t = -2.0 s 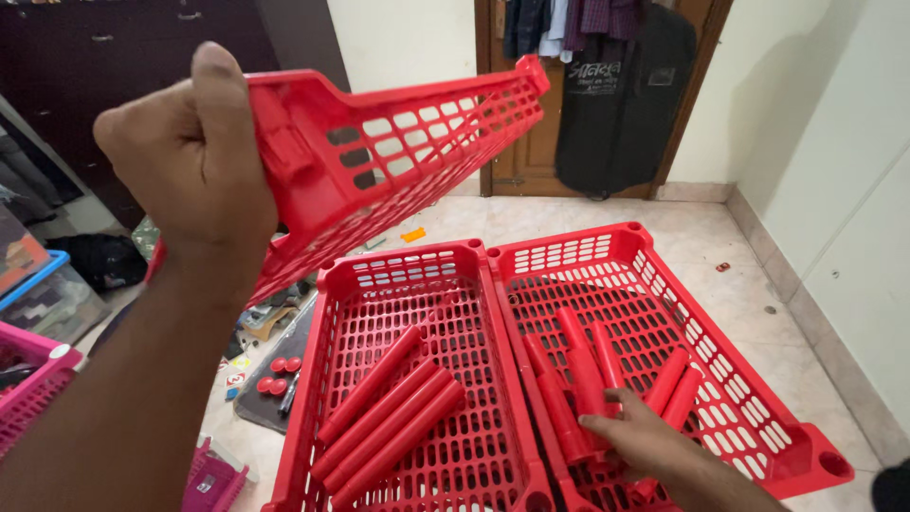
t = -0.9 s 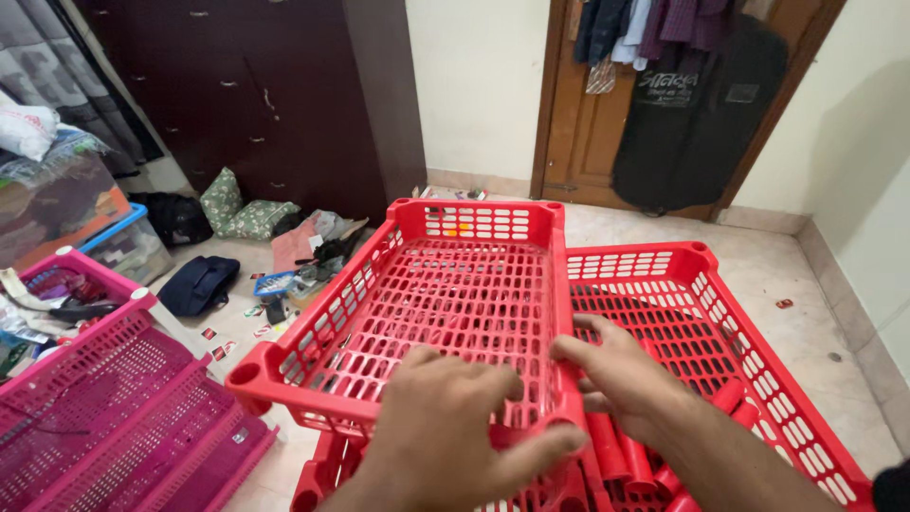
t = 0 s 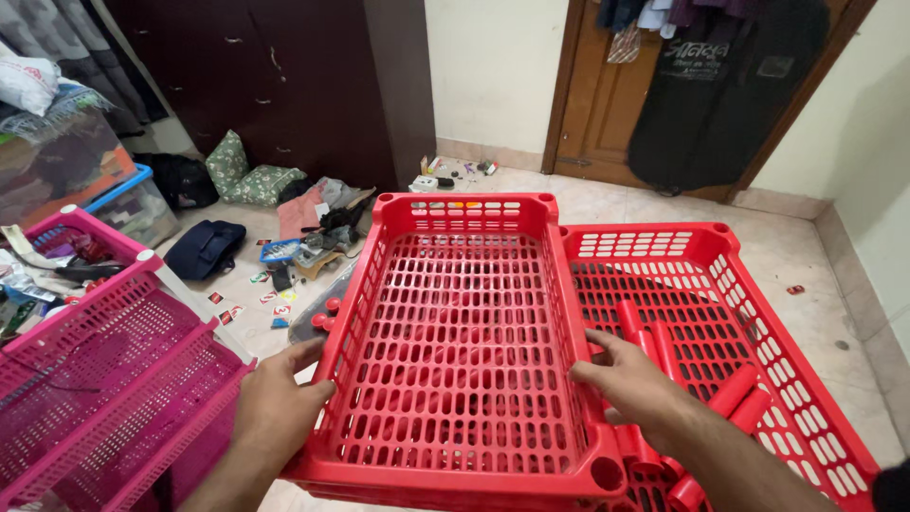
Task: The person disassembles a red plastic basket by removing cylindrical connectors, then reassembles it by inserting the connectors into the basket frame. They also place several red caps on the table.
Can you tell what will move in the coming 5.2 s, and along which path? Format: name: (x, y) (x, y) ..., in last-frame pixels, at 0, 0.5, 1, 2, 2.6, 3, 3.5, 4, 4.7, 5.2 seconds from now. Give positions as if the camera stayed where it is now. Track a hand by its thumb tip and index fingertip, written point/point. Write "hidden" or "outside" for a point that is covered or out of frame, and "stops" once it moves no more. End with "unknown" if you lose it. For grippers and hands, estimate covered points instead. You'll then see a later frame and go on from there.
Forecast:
red plastic basket tray: (458, 341) (461, 354) (457, 346) (457, 346) (457, 346) (457, 346) (457, 346) (457, 346) (457, 346) (557, 492)
red plastic basket tray: (455, 499) (455, 499) (455, 499) (455, 499) (455, 499) (455, 499) (455, 499) (455, 499) (455, 499) (540, 509)
red plastic basket tray: (690, 363) (690, 363) (690, 363) (679, 359) (697, 362) (750, 297) (528, 284) (477, 328) (485, 339) (518, 329)
left hand: (325, 386)/(318, 342) (333, 402)/(329, 362) (399, 387)/(382, 335) (584, 440)/(560, 376) (577, 434)/(551, 375) (618, 370)/(565, 324) (416, 350)/(404, 294) (358, 396)/(349, 339) (383, 372)/(390, 373) (459, 396)/(461, 391)
right hand: (569, 366)/(576, 340) (573, 382)/(578, 349) (640, 385)/(654, 363) (764, 489)/(768, 493) (801, 498)/(784, 491) (838, 460)/(833, 448) (614, 419)/(605, 409) (542, 441)/(538, 452) (572, 462)/(572, 465) (685, 411)/(662, 422)

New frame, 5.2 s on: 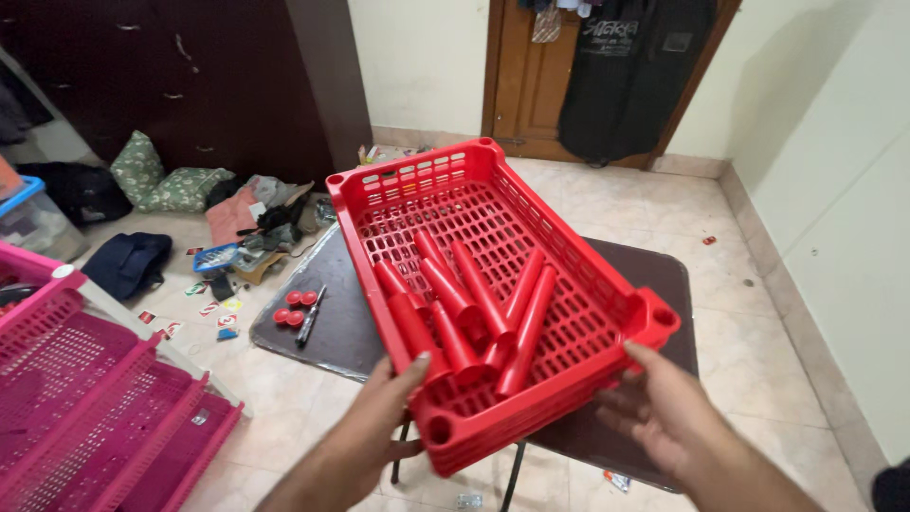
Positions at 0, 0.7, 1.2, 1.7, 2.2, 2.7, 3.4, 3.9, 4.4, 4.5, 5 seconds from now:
red plastic basket tray: (526, 422) (469, 330) (469, 330) (469, 330) (469, 330) (469, 330) (469, 331) (550, 378) (598, 369) (598, 368) (482, 396)
red plastic basket tray: (512, 438) (470, 347) (470, 347) (470, 347) (470, 347) (470, 347) (469, 348) (548, 389) (601, 379) (602, 378) (489, 410)
red plastic basket tray: (476, 284) (497, 255) (497, 255) (497, 255) (497, 255) (497, 255) (491, 250) (494, 263) (496, 262) (495, 262) (485, 263)
left hand: (427, 352)/(427, 353) (482, 373)/(464, 352) (308, 379)/(307, 371) (239, 400)/(245, 397) (325, 360)/(329, 353) (456, 338)/(443, 323) (496, 335)/(454, 310) (441, 319)/(431, 309) (465, 409)/(412, 335) (462, 406)/(409, 336) (446, 398)/(394, 332)
right hand: (629, 342)/(611, 357) (652, 343)/(694, 325) (517, 370)/(547, 327) (427, 369)/(442, 334) (487, 362)/(508, 328) (627, 386)/(671, 359) (655, 319)/(651, 324) (495, 397)/(481, 407) (496, 396)/(488, 365) (497, 391)/(485, 372) (499, 365)/(520, 312)

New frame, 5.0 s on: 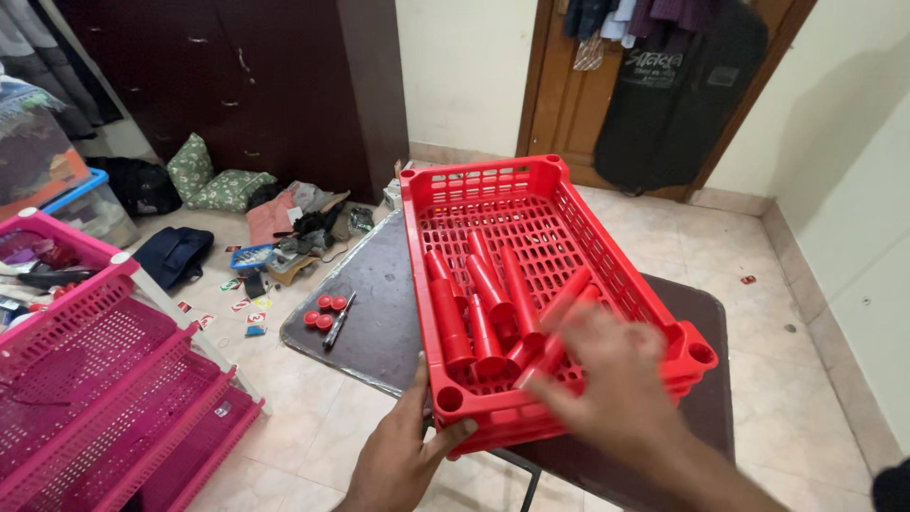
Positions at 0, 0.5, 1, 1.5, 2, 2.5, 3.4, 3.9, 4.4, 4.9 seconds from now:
red plastic basket tray: (519, 424) (525, 393) (525, 393) (525, 393) (525, 393) (525, 393) (490, 316) (445, 352) (350, 290) (219, 302)
red plastic basket tray: (519, 437) (513, 421) (513, 421) (513, 421) (513, 421) (513, 421) (475, 441) hidden hidden hidden
red plastic basket tray: (523, 284) (510, 281) (512, 271) (506, 275) (512, 281) (560, 245) (703, 269) (685, 257) (720, 303) (596, 351)
left hand: (474, 419)/(426, 345) (411, 387)/(409, 360) (397, 371)/(396, 361) (399, 376)/(398, 362) (404, 373)/(410, 361) (442, 315)/(451, 325) (407, 396)/(421, 400) (344, 443)/(367, 428) (220, 420)/(251, 399) (41, 462)/(76, 439)
right hand: (531, 391)/(556, 338) (606, 399)/(679, 317) (616, 368)/(650, 338) (632, 361)/(628, 353) (631, 373)/(627, 361) (697, 335)/(685, 333) (870, 400)/(856, 401) (854, 379)/(842, 375) (841, 422)/(828, 419) (711, 455)/(708, 456)

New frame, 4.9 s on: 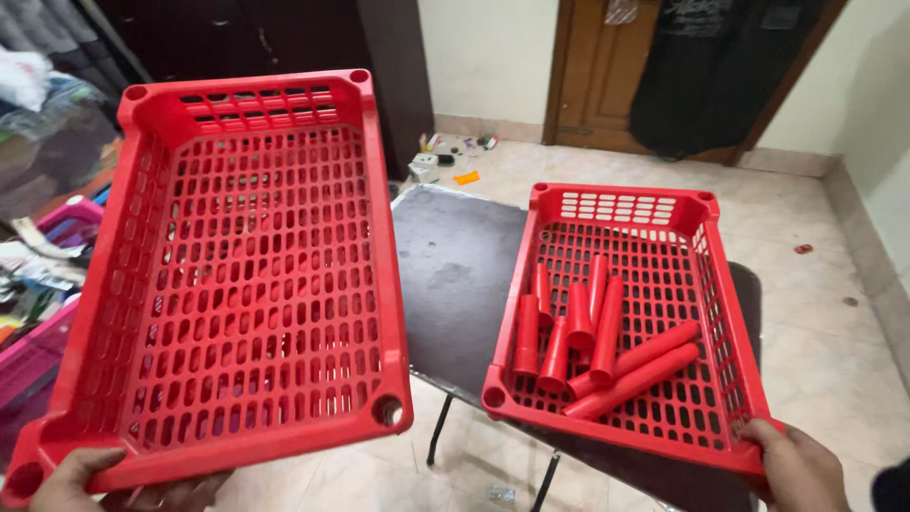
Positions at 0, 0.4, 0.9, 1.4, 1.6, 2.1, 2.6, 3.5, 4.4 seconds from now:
red plastic basket tray: (242, 277) (234, 354) (155, 328) (39, 307) (8, 292) (5, 281) (13, 287) outside outside
red plastic basket tray: hidden hidden hidden (115, 434) (101, 394) (112, 361) (122, 372) (36, 358) (36, 358)
left hand: (90, 432)/(121, 410) (30, 509)/(73, 485) outside/(21, 509) outside outside outside outside (248, 351)/(271, 364) (517, 351)/(510, 350)
right hand: (748, 425)/(744, 425) (727, 403)/(777, 390) (477, 365)/(479, 335) (235, 346)/(233, 329) (182, 329)/(178, 309) (138, 301)/(134, 287) (166, 306)/(169, 293) (419, 350)/(444, 308) (570, 331)/(596, 291)

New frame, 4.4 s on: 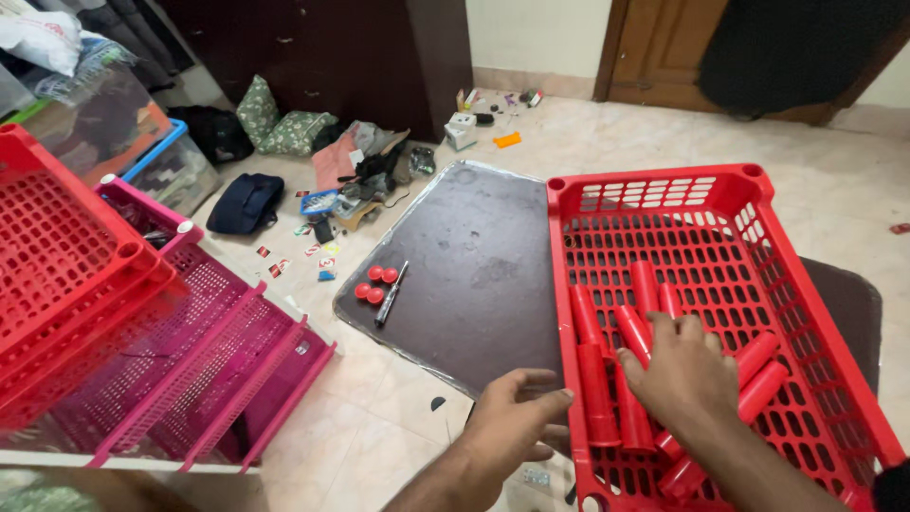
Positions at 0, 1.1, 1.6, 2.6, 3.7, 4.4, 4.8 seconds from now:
short red tube connector: (597, 395) (551, 300) (496, 258) (416, 180) (439, 195) (436, 197) (427, 185)
short red tube connector: (633, 412) (587, 387) (536, 247) (419, 154) (440, 168) stops
short red tube connector: (634, 334) (619, 368) (594, 240) (490, 210) (468, 196) stops
left hand: (565, 394)/(554, 379) (568, 357)/(568, 336) (505, 203)/(520, 233) (446, 188)/(440, 172) (454, 210)/(449, 199) (454, 214)/(417, 184) (467, 206)/(408, 189)
right hand: (624, 356)/(658, 309) (595, 395)/(643, 377) (567, 254)/(593, 248) (479, 229)/(500, 203) (495, 247)/(520, 220) (570, 290)/(573, 270) (581, 322)/(601, 297)

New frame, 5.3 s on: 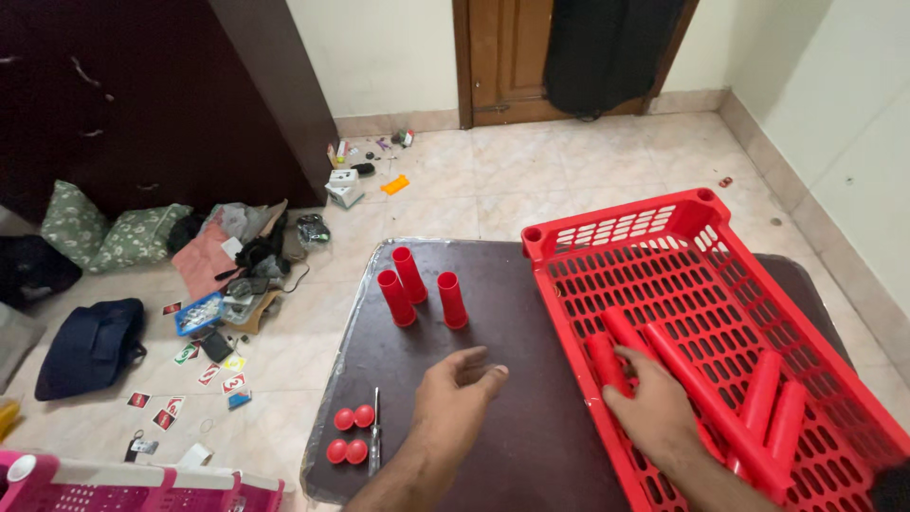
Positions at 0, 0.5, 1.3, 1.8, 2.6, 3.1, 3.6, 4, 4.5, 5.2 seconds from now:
red plastic basket tray: (690, 356) (690, 356) (690, 356) (690, 356) (690, 356) (690, 356) (690, 356) (689, 380) (704, 357) (709, 366)
short red tube connector: (609, 366) (520, 353) (450, 358) (440, 349) stops
small round red cap: (357, 452) (357, 452) (357, 452) (357, 452) (353, 463) (528, 439) (691, 474) (704, 506) (635, 447) (576, 477)
left hand: (500, 370)/(479, 350) (520, 398)/(505, 347) (397, 461)/(354, 394) (378, 476)/(343, 409) (358, 473)/(355, 443) (514, 454)/(515, 424) (614, 486)/(567, 395) (617, 499)/(602, 480) (583, 439)/(578, 435) (563, 433)/(560, 456)
right hand: (606, 383)/(620, 343) (516, 372)/(528, 315) (451, 370)/(467, 328) (471, 448)/(477, 428) (476, 453)/(477, 439) (514, 443)/(507, 421) (681, 486)/(680, 456) outside/(695, 493) (631, 456)/(630, 430) (571, 493)/(569, 466)

